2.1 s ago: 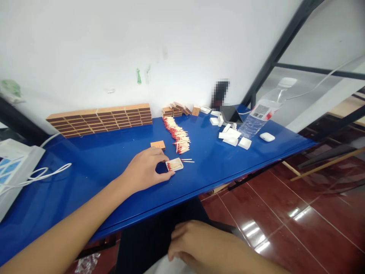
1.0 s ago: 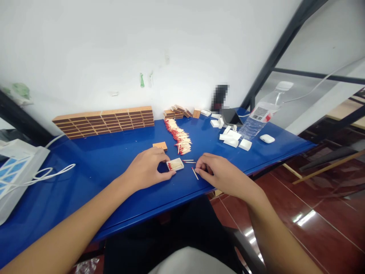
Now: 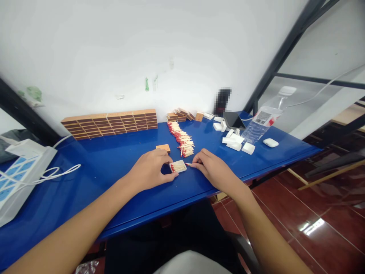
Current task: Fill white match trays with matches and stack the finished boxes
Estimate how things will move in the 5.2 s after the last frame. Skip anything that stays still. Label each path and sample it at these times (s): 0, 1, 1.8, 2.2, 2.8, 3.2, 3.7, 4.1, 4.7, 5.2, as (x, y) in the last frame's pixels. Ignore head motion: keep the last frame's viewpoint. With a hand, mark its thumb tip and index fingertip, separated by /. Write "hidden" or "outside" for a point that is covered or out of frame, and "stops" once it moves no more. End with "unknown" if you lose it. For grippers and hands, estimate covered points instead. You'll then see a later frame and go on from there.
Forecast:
few red-tipped matches: (190, 164) (192, 159) (181, 169) hidden hidden hidden hidden hidden hidden hidden
few red-tipped matches: hidden hidden hidden (188, 155) (190, 157) (191, 158) (189, 158) (183, 163) hidden hidden
right hand: (192, 162)/(195, 166) (195, 158)/(196, 162) (185, 169)/(185, 171) (191, 156)/(189, 158) (195, 156)/(195, 159) (195, 156)/(196, 160) (195, 156)/(196, 159) (190, 160)/(190, 163) (193, 155)/(190, 156) (193, 155)/(188, 154)

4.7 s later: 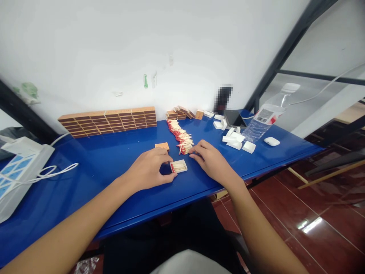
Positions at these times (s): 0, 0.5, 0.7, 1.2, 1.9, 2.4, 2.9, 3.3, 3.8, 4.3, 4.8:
few red-tipped matches: (188, 153) (188, 153) (188, 153) (189, 158) (189, 159) (186, 160) (180, 164) hidden hidden hidden hidden
right hand: (193, 153)/(189, 154) (192, 153)/(187, 153) (192, 153)/(188, 154) (192, 156)/(193, 159) (194, 157)/(195, 160) (194, 158)/(194, 162) (184, 162)/(184, 165) (192, 153)/(188, 156) (194, 153)/(190, 153) (195, 153)/(189, 150) (194, 152)/(191, 153)

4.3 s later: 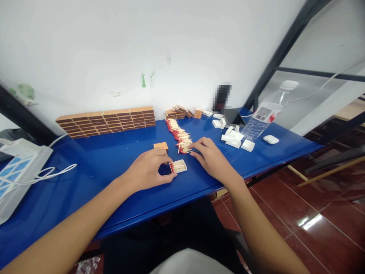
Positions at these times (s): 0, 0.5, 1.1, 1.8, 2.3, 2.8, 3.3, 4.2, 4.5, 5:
few red-tipped matches: (188, 151) (188, 153) (188, 157) (189, 158) (188, 160) (179, 165) hidden hidden hidden hidden
few red-tipped matches: hidden hidden hidden hidden hidden hidden hidden (189, 157) (189, 157) (179, 163)
right hand: (193, 152)/(188, 149) (193, 152)/(190, 152) (192, 157)/(192, 157) (194, 156)/(193, 158) (194, 157)/(194, 161) (183, 166)/(181, 169) (186, 165)/(185, 169) (192, 155)/(192, 156) (194, 155)/(194, 158) (184, 164)/(184, 166)

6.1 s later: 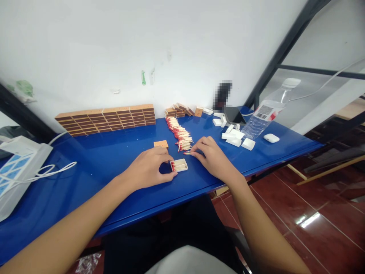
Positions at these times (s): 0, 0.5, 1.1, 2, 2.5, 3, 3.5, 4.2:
white tray of matches: (179, 165) (179, 165) (179, 166) (180, 165) (180, 164) (179, 164) (187, 148) (186, 152)
orange matchbox sleeve: (161, 144) (161, 144) (161, 144) (161, 144) (161, 144) (162, 145) (167, 148) (171, 149)
few red-tipped matches: (188, 154) (182, 160) (179, 163) hidden hidden hidden hidden hidden
left hand: (176, 172)/(174, 165) (176, 172)/(173, 165) (176, 172)/(173, 165) (176, 169)/(177, 168) (175, 169)/(178, 169) (170, 155)/(171, 142) (165, 153)/(165, 141) (171, 155)/(171, 141)
right hand: (193, 152)/(192, 155) (188, 157)/(188, 161) (185, 160)/(185, 163) (185, 157)/(183, 159) (182, 160)/(184, 164) (181, 170)/(179, 159) (187, 154)/(190, 148) (186, 159)/(187, 150)

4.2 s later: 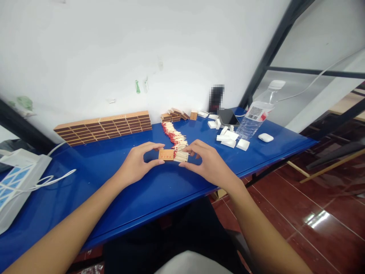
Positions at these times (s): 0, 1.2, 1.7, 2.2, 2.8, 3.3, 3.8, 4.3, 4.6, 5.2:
orange matchbox sleeve: (167, 155) (166, 150) (141, 144) (135, 146) stops
orange matchbox: hidden hidden (136, 169) (137, 167) (145, 161) (147, 161) (147, 161) (146, 160) (146, 162) (160, 168)
bunch of orange matchboxes: (179, 114) (179, 114) (179, 114) (179, 114) (173, 115) (172, 116) (173, 116) (174, 114) (162, 121) (122, 135)
left hand: (167, 160)/(166, 146) (166, 157)/(161, 143) (142, 146)/(138, 138) (147, 170)/(134, 164) (153, 162)/(150, 156) (153, 163)/(151, 156) (154, 162)/(151, 156) (154, 163)/(151, 157) (155, 165)/(152, 160) (167, 174)/(163, 164)
right hand: (181, 163)/(182, 154) (169, 159)/(170, 144) (179, 153)/(175, 147) (186, 149)/(182, 149) (172, 121)/(171, 111) (172, 120)/(170, 112) (176, 119)/(172, 112) (177, 115)/(174, 112) (163, 124)/(158, 117) (131, 139)/(122, 132)

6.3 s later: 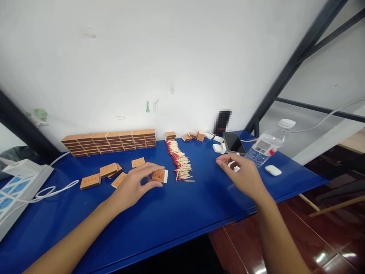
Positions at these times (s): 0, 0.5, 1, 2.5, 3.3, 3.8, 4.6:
orange matchbox sleeve: (138, 163) (138, 163) (142, 165) hidden (144, 168) stops
orange matchbox: (159, 176) (159, 177) (145, 153) (132, 163) stops
empty white match tray: (225, 159) (225, 159) (225, 159) (228, 169) (229, 172) (174, 213) (165, 205)
empty white match tray: hidden hidden hidden hidden (231, 160) (191, 193) (221, 174)
left hand: (162, 183)/(164, 169) (161, 182)/(162, 163) (143, 169)/(143, 162) (162, 182)/(166, 175) (165, 187)/(168, 182) (176, 200)/(180, 190) (164, 201)/(162, 190)
right hand: (218, 161)/(217, 162) (167, 185)/(164, 172) (150, 154)/(152, 153) (223, 165)/(222, 156) (234, 160)/(232, 163) (189, 193)/(186, 185) (194, 181)/(193, 179)

